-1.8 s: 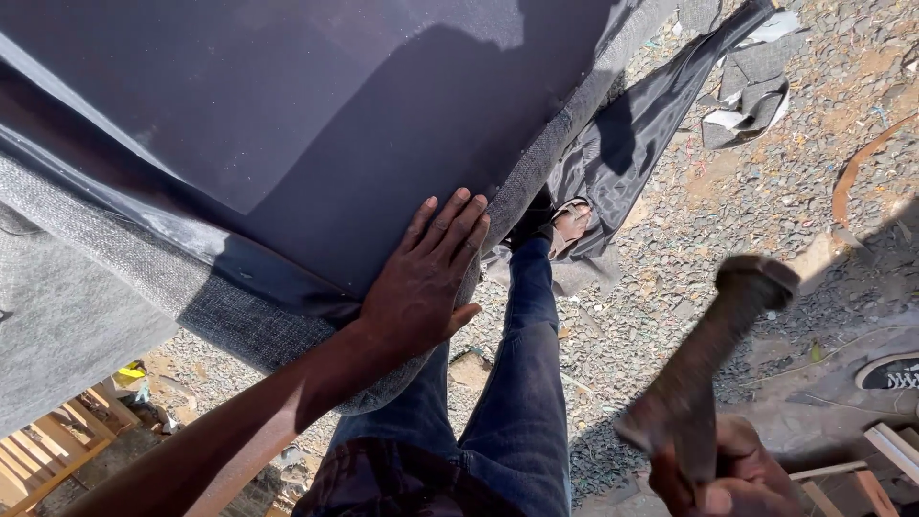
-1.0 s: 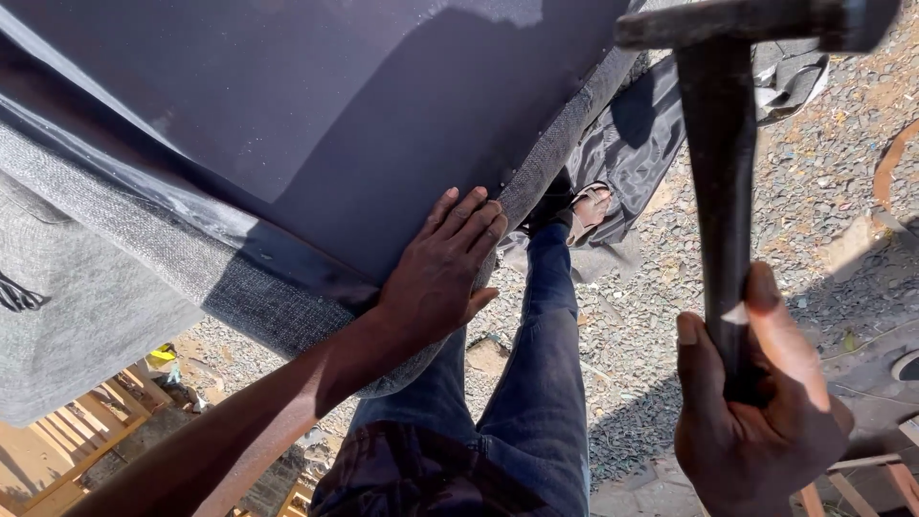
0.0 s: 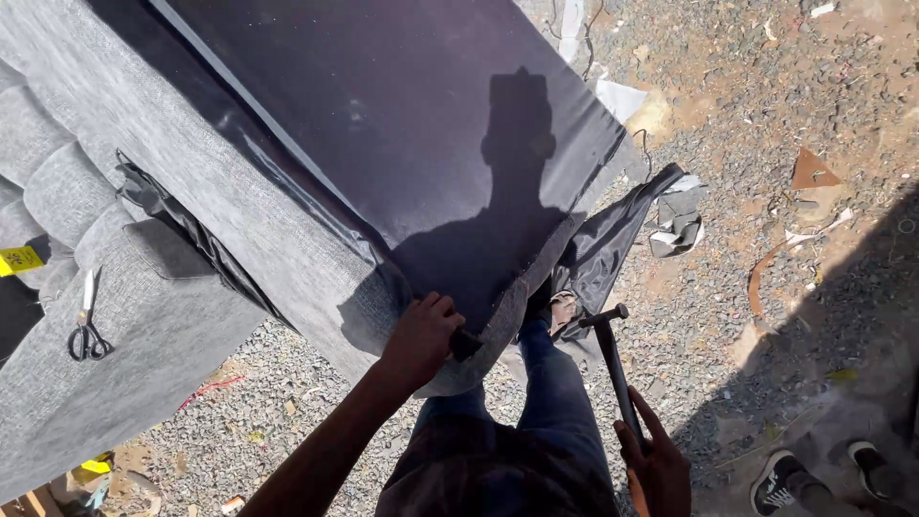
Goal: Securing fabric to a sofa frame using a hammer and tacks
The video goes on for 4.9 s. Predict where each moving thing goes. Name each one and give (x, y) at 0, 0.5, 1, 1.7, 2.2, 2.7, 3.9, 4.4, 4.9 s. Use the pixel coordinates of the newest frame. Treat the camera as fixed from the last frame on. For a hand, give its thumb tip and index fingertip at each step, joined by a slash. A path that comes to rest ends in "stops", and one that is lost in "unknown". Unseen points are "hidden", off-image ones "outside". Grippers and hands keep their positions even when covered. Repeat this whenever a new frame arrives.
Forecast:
metal hammer: (615, 366) (642, 415) (705, 481) (528, 398) (505, 325) (503, 322) (436, 297) (424, 294) (425, 312)
black lining fabric sheet: (409, 129) (453, 218) (450, 241) (408, 249) (439, 262) (450, 255) (424, 257) (424, 260) (396, 263)
left hand: (454, 345)/(464, 321) (443, 377)/(435, 381) (404, 426)/(399, 412) (454, 366)/(455, 336) (470, 330)/(463, 322) (408, 284)/(429, 268) (386, 281)/(408, 282) (399, 274)/(396, 281) (388, 328)/(397, 302)
right hand: (622, 419)/(633, 385) (636, 476)/(657, 438) outside (494, 401)/(509, 416) (458, 350)/(488, 341) (481, 355)/(486, 344) (416, 323)/(423, 321) (411, 322)/(417, 320) (404, 337)/(414, 340)

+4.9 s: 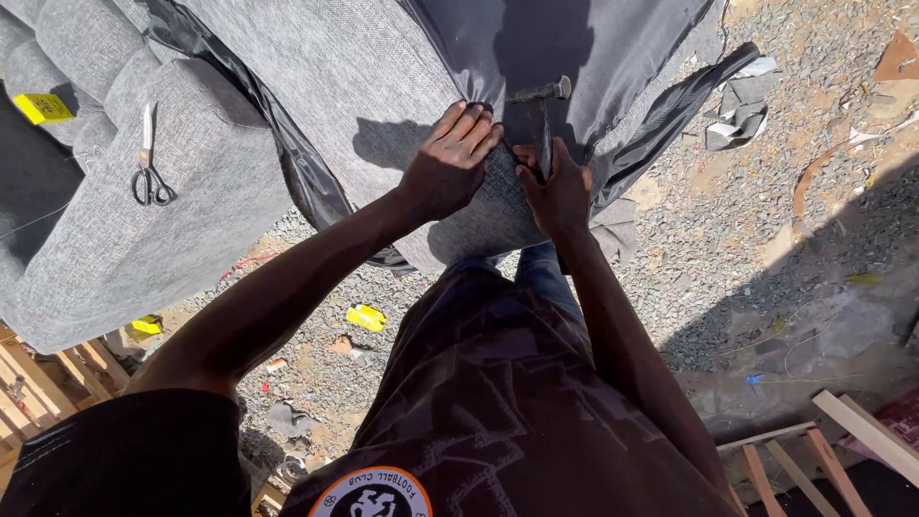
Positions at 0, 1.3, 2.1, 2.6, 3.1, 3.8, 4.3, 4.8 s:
metal hammer: (543, 135) (591, 164) (632, 113) (624, 217) (663, 212) (550, 178) (619, 152) (640, 207)
black lining fabric sheet: (553, 50) (574, 30) (570, 41) stops
left hand: (491, 158)/(505, 129) (504, 208)/(513, 151) (494, 213)/(512, 154) (496, 218)/(512, 156) (507, 218)/(526, 155) (501, 221)/(523, 160) (500, 223)/(524, 161) (492, 177)/(492, 167)
right hand: (516, 162)/(529, 164) (606, 242)/(602, 195) (610, 198)/(648, 154) (643, 304)/(634, 265) (656, 330)/(657, 310) (561, 223)/(570, 183) (594, 227)/(625, 190) (626, 260)/(649, 230)

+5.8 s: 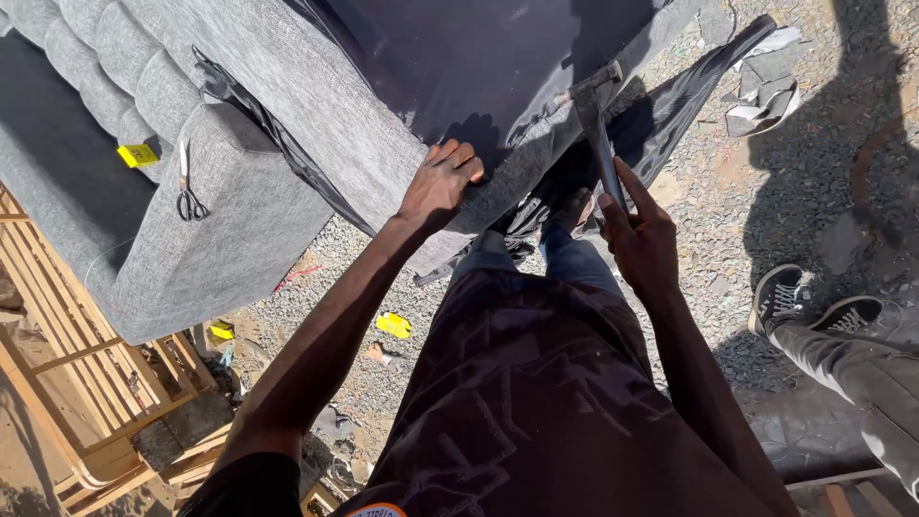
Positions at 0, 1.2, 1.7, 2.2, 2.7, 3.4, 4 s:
metal hammer: (603, 151) (496, 119) (495, 116) (509, 114) (499, 112) (489, 118) (530, 164)
black lining fabric sheet: (474, 57) (381, 59) (390, 42) (390, 50) (401, 51) (406, 57) (428, 45)
left hand: (471, 175)/(474, 174) (476, 166)/(458, 170) (480, 176)/(470, 177) (478, 172)/(470, 177) (464, 169)/(465, 176) (457, 217)/(470, 175) (463, 215)/(477, 182)
right hand: (604, 197)/(614, 163) (465, 178)/(478, 182) (467, 180)/(475, 185) (465, 185)/(484, 185) (464, 174)/(474, 177) (465, 180)/(475, 187) (511, 216)/(498, 219)

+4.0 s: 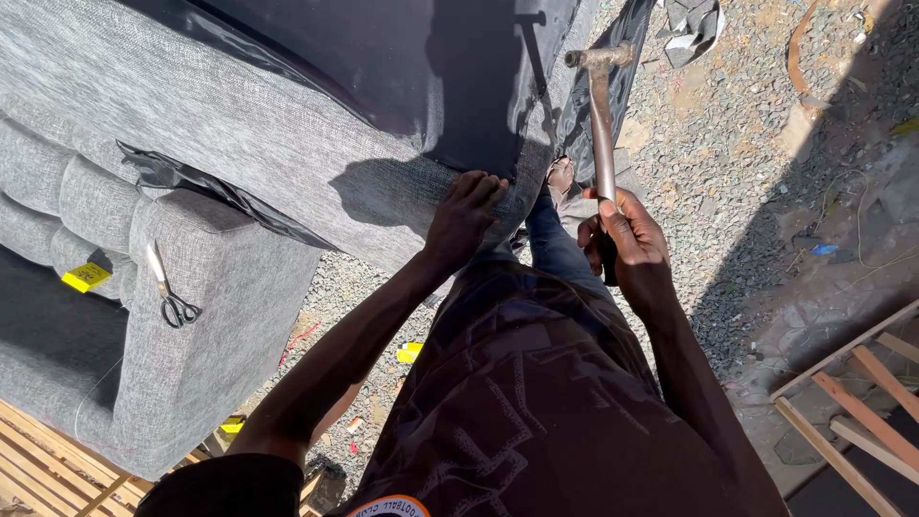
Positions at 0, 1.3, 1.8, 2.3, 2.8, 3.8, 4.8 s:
metal hammer: (603, 144) (568, 208) (556, 193) (609, 234) (784, 418) (632, 205) (551, 183)
black lining fabric sheet: (416, 60) (424, 81) stops
left hand: (501, 221)/(510, 182) (504, 217)/(511, 191) (506, 217)/(512, 193) (505, 218)/(510, 184) (511, 211)/(507, 174) (500, 187)/(499, 182) (507, 216)/(506, 191)
right hand: (601, 203)/(580, 211) (590, 256)/(593, 214) (594, 255)/(600, 230) (624, 282)/(623, 253) (742, 438)/(692, 412) (652, 257)/(650, 225) (582, 235)/(570, 199)

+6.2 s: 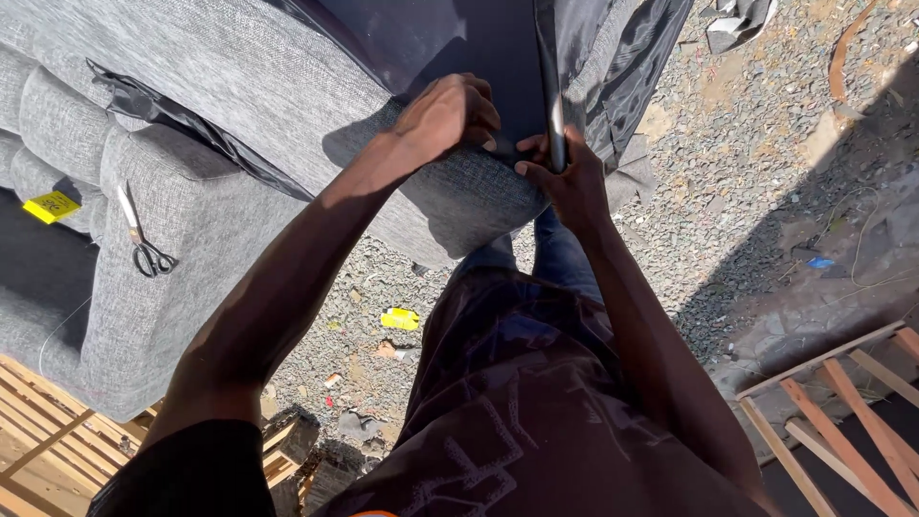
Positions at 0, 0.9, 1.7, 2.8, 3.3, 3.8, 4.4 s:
metal hammer: (551, 79) (537, 77) (538, 75) (508, 88) (507, 91) (585, 166) (752, 385)
black lining fabric sheet: (452, 43) (433, 44) (436, 37) outside outside outside outside
left hand: (498, 139)/(494, 136) (487, 147)/(481, 149) (473, 137)/(469, 140) (479, 177)/(495, 155) (486, 187)/(510, 150) (484, 188)/(501, 157) (469, 183)/(500, 160)
right hand: (516, 166)/(539, 154) (509, 163)/(533, 157) (513, 165)/(533, 153) (524, 162)/(530, 158) (528, 169)/(530, 158) (616, 232)/(569, 240) (689, 414)/(650, 376)

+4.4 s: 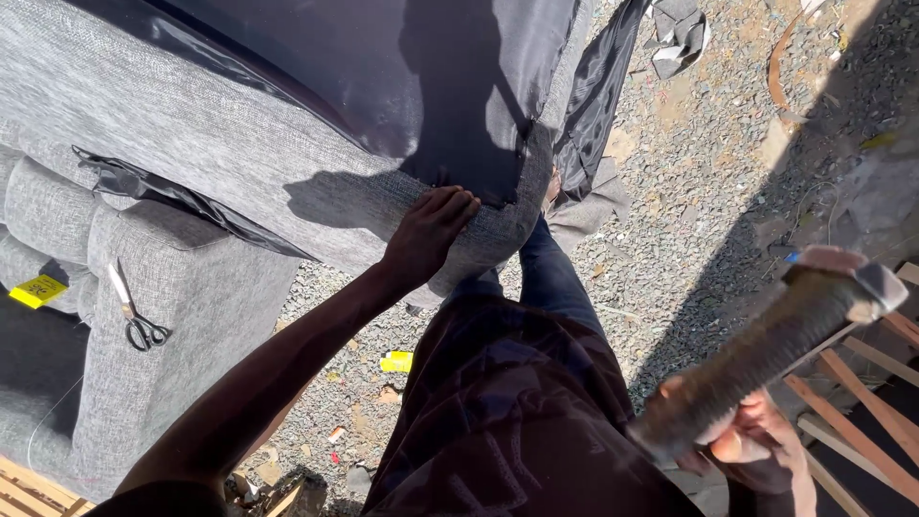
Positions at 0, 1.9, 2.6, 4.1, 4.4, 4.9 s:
metal hammer: (740, 388) (836, 452) (524, 227) (532, 232) (516, 238) (649, 340)
left hand: (455, 224)/(481, 201) (450, 221)/(481, 182) (470, 223)/(463, 193) (473, 224)/(456, 201) (473, 226)/(453, 207) (471, 222)/(451, 211)
right hand: (687, 423)/(646, 391) (734, 495)/(712, 482) (558, 282)/(547, 240) (536, 281)/(550, 285) (536, 281)/(550, 287) (667, 402)/(621, 423)

